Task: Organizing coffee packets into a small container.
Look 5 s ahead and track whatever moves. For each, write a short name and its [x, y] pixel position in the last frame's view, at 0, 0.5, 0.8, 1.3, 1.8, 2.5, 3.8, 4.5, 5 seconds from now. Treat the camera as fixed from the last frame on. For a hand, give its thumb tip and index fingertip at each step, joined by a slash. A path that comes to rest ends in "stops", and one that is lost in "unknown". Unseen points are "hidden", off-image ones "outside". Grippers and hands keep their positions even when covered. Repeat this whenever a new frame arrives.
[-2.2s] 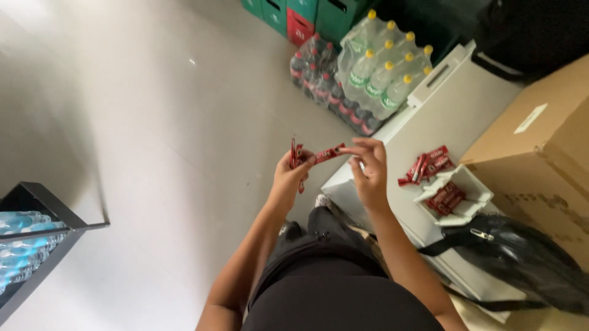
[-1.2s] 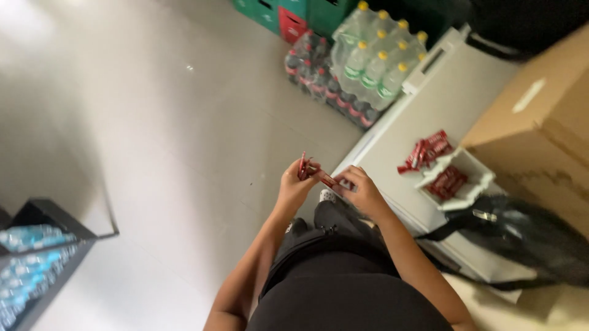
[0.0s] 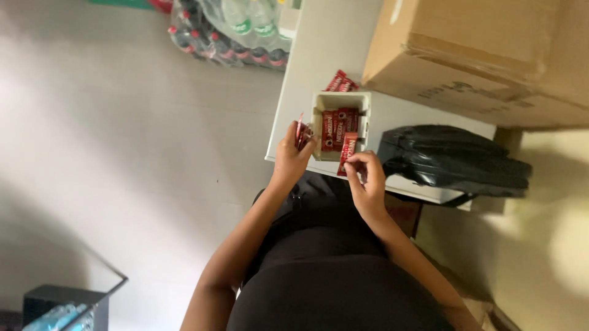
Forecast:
small white plastic container: [341, 126] [274, 139] stops
bunch of red coffee packets: [301, 132] [253, 163] [243, 171] [247, 165] [227, 173] [226, 164] [227, 156] [231, 146] [232, 159]
red coffee packet: [347, 154] [286, 139] [286, 138] hidden hidden hidden hidden hidden hidden
red coffee packet: hidden hidden hidden [257, 155] [236, 162] [237, 155] [241, 155] [263, 142] [268, 141]
left hand: [314, 139]/[306, 133] [268, 159]/[259, 161] [255, 165]/[253, 165] [260, 157]/[257, 154] [238, 163]/[238, 165] [237, 155]/[236, 155] [240, 155]/[240, 154] [248, 147]/[250, 143] [244, 157]/[246, 155]
right hand: [345, 165]/[349, 160] [292, 145]/[293, 137] [292, 156]/[292, 147] [277, 161]/[274, 153] [278, 144]/[266, 131] [270, 144]/[258, 122] [278, 148]/[280, 150] [260, 156]/[264, 143] [265, 151]/[273, 137]

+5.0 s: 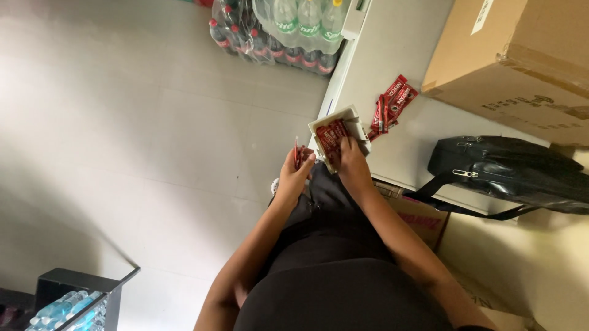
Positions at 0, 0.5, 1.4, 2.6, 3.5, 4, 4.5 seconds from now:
bunch of red coffee packets: [298, 156] [317, 149] [317, 149] [309, 143] [303, 152] [327, 144] [324, 139]
left hand: [312, 155]/[311, 153] [331, 152]/[324, 147] [332, 152]/[324, 148] [328, 143]/[325, 142] [308, 145]/[314, 139] [337, 147]/[338, 139] [329, 134]/[325, 137]
right hand: [331, 151]/[341, 138] [340, 159]/[347, 146] [346, 160]/[347, 142] [359, 140]/[364, 133] [353, 152]/[345, 139] [346, 134]/[349, 126] [340, 129]/[339, 128]

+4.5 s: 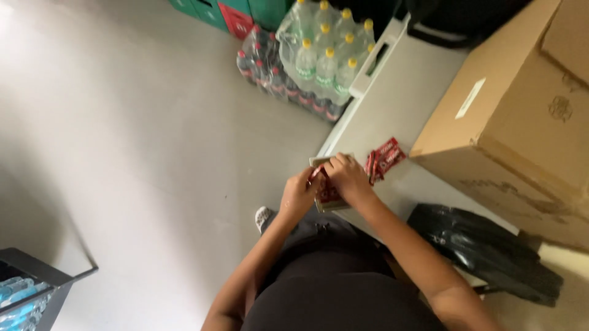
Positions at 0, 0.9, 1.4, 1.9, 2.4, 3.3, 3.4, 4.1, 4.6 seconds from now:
red coffee packet: hidden [328, 183] [333, 173] [349, 177] [352, 165] [339, 169] hidden hidden hidden
red coffee packet: hidden hidden hidden hidden [375, 152] [377, 158] [380, 159] [367, 160] [333, 171]
left hand: [319, 173]/[315, 175] [331, 180]/[338, 194] [322, 173]/[326, 170] [347, 173]/[349, 166] [344, 161]/[340, 159] [343, 177]/[343, 170] [350, 170]/[348, 167] [350, 171]/[343, 169] [333, 171]/[329, 167]
right hand: [330, 171]/[330, 170] [336, 174]/[334, 168] [340, 196]/[339, 193] [355, 176]/[358, 170] [363, 173]/[367, 172] [371, 167]/[379, 153] [379, 165]/[384, 155] [376, 154]/[385, 148] [353, 143]/[352, 140]

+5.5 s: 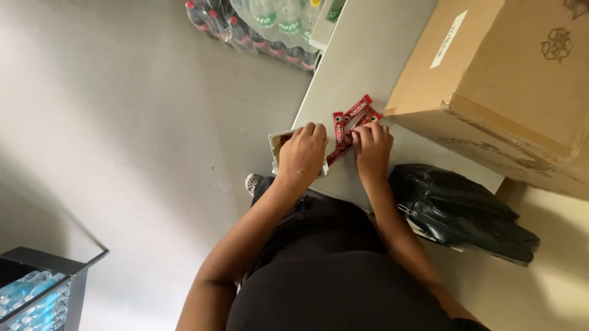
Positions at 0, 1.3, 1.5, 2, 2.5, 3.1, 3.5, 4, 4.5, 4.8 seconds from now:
red coffee packet: [370, 120] [377, 144] [374, 143] [310, 145] [282, 159] [288, 158] hidden hidden hidden hidden
red coffee packet: [339, 128] [361, 115] [365, 106] [285, 147] [256, 168] [269, 159] [270, 161] [282, 166] [286, 159] hidden
left hand: [324, 141]/[318, 136] [348, 121]/[348, 111] [352, 119]/[352, 109] [300, 160]/[292, 148] [270, 178]/[263, 172] [278, 175]/[261, 164] [281, 179]/[262, 171] [267, 176]/[262, 164] [272, 172]/[264, 161] [268, 174]/[260, 165]
right hand: [352, 136]/[357, 129] [382, 133]/[386, 129] [374, 132]/[381, 128] [309, 152]/[315, 151] [287, 175]/[291, 170] [288, 175]/[295, 162] [293, 174]/[298, 157] [293, 163]/[298, 158] [285, 168]/[289, 154] [295, 179]/[294, 155]

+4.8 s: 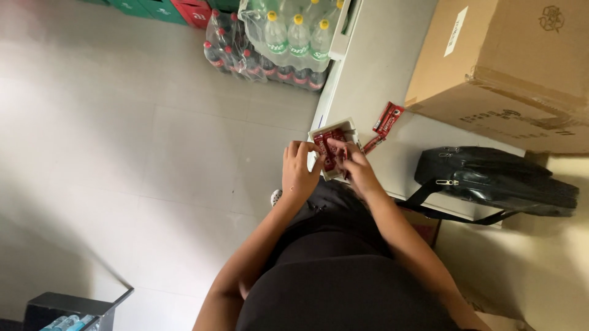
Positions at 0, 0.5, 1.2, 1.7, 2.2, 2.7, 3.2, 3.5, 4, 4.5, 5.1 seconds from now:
red coffee packet: [371, 144] [371, 144] [371, 144] [370, 144] [400, 132] [416, 130] [398, 128] [349, 146] [335, 155] [339, 148] hidden
red coffee packet: [384, 118] [384, 118] [384, 118] [384, 118] [384, 118] [405, 122] [340, 113] [321, 139] [313, 145] [304, 153] [322, 160]
red coffee packet: [391, 120] [391, 120] [391, 120] [391, 120] [391, 120] [366, 129] [336, 139] [315, 146] [308, 151] [302, 157] [312, 155]
left hand: [322, 156]/[316, 147] [341, 138]/[346, 144] [348, 153]/[339, 139] [346, 149]/[341, 138] [381, 122]/[380, 112] [394, 124]/[388, 113] [351, 119]/[350, 111] [331, 143]/[327, 136] [325, 147]/[319, 144] [312, 150]/[310, 150] [321, 155]/[323, 152]
right hand: [338, 166]/[335, 145] [360, 157]/[364, 151] [381, 124]/[379, 118] [382, 145]/[375, 136] [405, 126]/[404, 126] [420, 132]/[422, 130] [399, 126]/[409, 122] [348, 149]/[353, 143] [341, 171]/[344, 164] [340, 165]/[337, 152] [325, 149]/[326, 146]

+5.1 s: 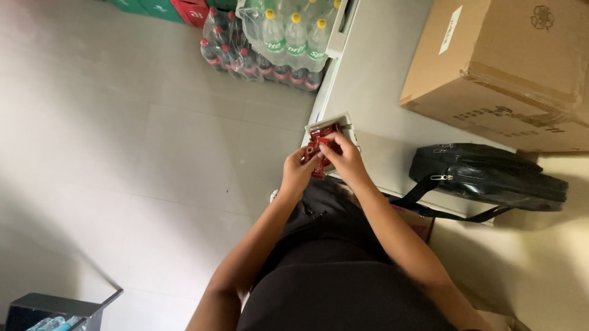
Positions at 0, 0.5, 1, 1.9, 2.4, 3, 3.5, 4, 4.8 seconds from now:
small white plastic container: [333, 142] [333, 142] [333, 142] [333, 142] [333, 142] [333, 142] [333, 142] [341, 147] [240, 190]
red coffee packet: [319, 157] [324, 152] [331, 149] [333, 147] hidden hidden hidden hidden hidden
red coffee packet: [309, 153] [308, 145] [298, 144] [311, 153] [312, 154] [336, 157] [338, 153] [330, 147] hidden
left hand: [319, 152]/[320, 149] [305, 136]/[302, 132] [309, 142]/[308, 142] [320, 154]/[314, 145] [322, 154]/[315, 146] [335, 171]/[331, 149] [333, 159]/[332, 152] [326, 154]/[314, 151] [235, 214]/[231, 217]
right hand: [322, 145]/[324, 143] [331, 156]/[334, 153] [335, 163]/[339, 156] [340, 167]/[341, 146] [334, 171]/[337, 147] [341, 151]/[342, 147] [343, 165]/[344, 163] [331, 150]/[333, 140] [241, 201]/[230, 197]

